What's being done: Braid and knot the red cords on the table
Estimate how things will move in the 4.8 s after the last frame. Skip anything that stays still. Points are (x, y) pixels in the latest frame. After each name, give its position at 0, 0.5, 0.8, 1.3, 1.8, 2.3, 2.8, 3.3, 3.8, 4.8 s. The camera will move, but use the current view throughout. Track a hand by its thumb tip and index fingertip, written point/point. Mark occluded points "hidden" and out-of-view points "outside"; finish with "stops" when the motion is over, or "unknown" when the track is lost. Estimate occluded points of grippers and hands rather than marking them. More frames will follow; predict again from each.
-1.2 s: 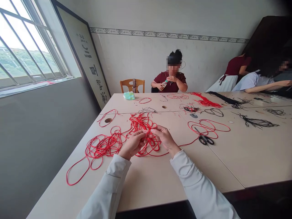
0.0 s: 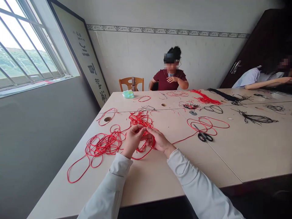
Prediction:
partly braided red cords: (147, 137) (146, 136) (148, 136) (148, 137) (148, 136) (148, 136) (148, 138) (153, 138) stops
left hand: (146, 128)/(145, 129) (146, 127)/(144, 130) (148, 129)/(149, 133) (149, 130)/(150, 131) (148, 129)/(150, 130) (148, 129)/(146, 134) (151, 130)/(149, 135) (153, 133)/(153, 137) (153, 134)/(154, 135) (152, 132)/(150, 137)
right hand: (147, 127)/(142, 130) (148, 127)/(148, 127) (150, 127)/(152, 128) (149, 127)/(149, 127) (147, 129)/(148, 128) (149, 128)/(150, 129) (148, 129)/(148, 130) (158, 122)/(158, 122) (156, 122)/(157, 124) (161, 122)/(163, 124)

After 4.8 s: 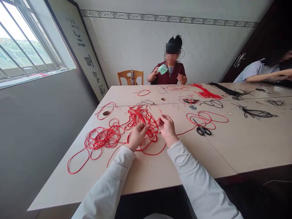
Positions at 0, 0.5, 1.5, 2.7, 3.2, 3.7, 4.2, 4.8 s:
partly braided red cords: (152, 133) (147, 132) (147, 132) (143, 131) (147, 133) stops
left hand: (151, 126)/(149, 130) (148, 123)/(145, 129) (146, 125)/(146, 126) (143, 120)/(142, 123) (149, 128)/(147, 131) (148, 129)/(144, 133) (148, 127)/(146, 131) (148, 127)/(146, 127)
right hand: (160, 115)/(162, 117) (148, 121)/(149, 124) (150, 123)/(150, 127) (148, 131)/(147, 131) (149, 125)/(149, 128) (150, 130)/(150, 130) (149, 127)/(149, 126) (150, 126)/(152, 127)

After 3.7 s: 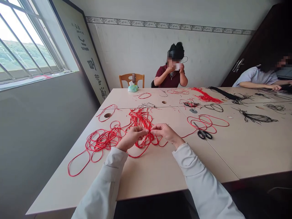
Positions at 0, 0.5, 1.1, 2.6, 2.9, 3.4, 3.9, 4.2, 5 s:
left hand: (150, 132)/(146, 136) (150, 130)/(147, 133) (149, 130)/(148, 129) (145, 123)/(142, 125) (143, 122)/(140, 125) (144, 123)/(146, 127) (147, 126)/(147, 128) (146, 126)/(145, 127) (147, 126)/(148, 127)
right hand: (151, 132)/(151, 133) (151, 129)/(150, 129) (152, 129)/(153, 130) (150, 128)/(148, 126) (147, 129)/(148, 132) (152, 126)/(150, 129) unknown

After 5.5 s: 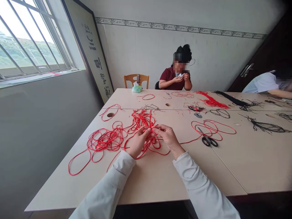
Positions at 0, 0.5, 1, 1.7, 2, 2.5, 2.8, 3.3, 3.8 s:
partly braided red cords: (151, 136) (149, 137) (151, 136) (150, 137) (153, 137) (152, 138) (151, 138) (153, 142) (158, 137)
left hand: (152, 128)/(152, 131) (151, 128)/(149, 131) (150, 129)/(153, 129) (150, 129)/(149, 131) (154, 131)/(151, 133) (154, 132)/(152, 134) (152, 131)/(149, 133) (156, 134)/(151, 140) (160, 138)/(154, 140)
right hand: (153, 129)/(152, 131) (150, 131)/(150, 130) (154, 129)/(154, 132) (153, 129)/(152, 127) (155, 127)/(158, 127) (154, 130)/(154, 129) (153, 130)/(153, 129) (155, 127)/(155, 128) (168, 121)/(170, 123)

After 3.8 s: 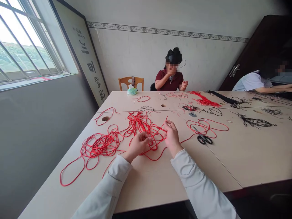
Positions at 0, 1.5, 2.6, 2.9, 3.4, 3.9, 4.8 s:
partly braided red cords: (154, 139) (151, 139) (139, 139) (143, 140) (148, 141) stops
left hand: (156, 139)/(151, 141) (150, 132)/(147, 135) (140, 125)/(139, 129) (142, 127)/(142, 130) (149, 134)/(147, 137) (151, 137)/(147, 141) (150, 134)/(147, 137)
right hand: (164, 122)/(165, 123) (155, 125)/(156, 126) (137, 142)/(139, 144) (143, 137)/(144, 140) (150, 130)/(149, 133) (150, 136)/(150, 136) (149, 133)/(150, 135)

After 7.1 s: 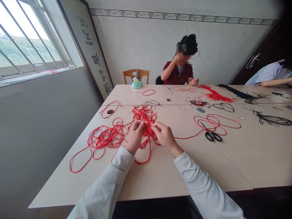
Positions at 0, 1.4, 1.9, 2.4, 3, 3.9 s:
partly braided red cords: (148, 134) (151, 134) (154, 135) (151, 134) (151, 133) (154, 136)
left hand: (145, 121)/(144, 124) (148, 122)/(149, 127) (153, 126)/(153, 126) (151, 124)/(151, 126) (152, 125)/(152, 126) (154, 131)/(153, 130)
right hand: (152, 127)/(152, 131) (156, 123)/(156, 128) (158, 124)/(157, 128) (152, 130)/(150, 131) (153, 126)/(154, 126) (156, 128)/(158, 128)

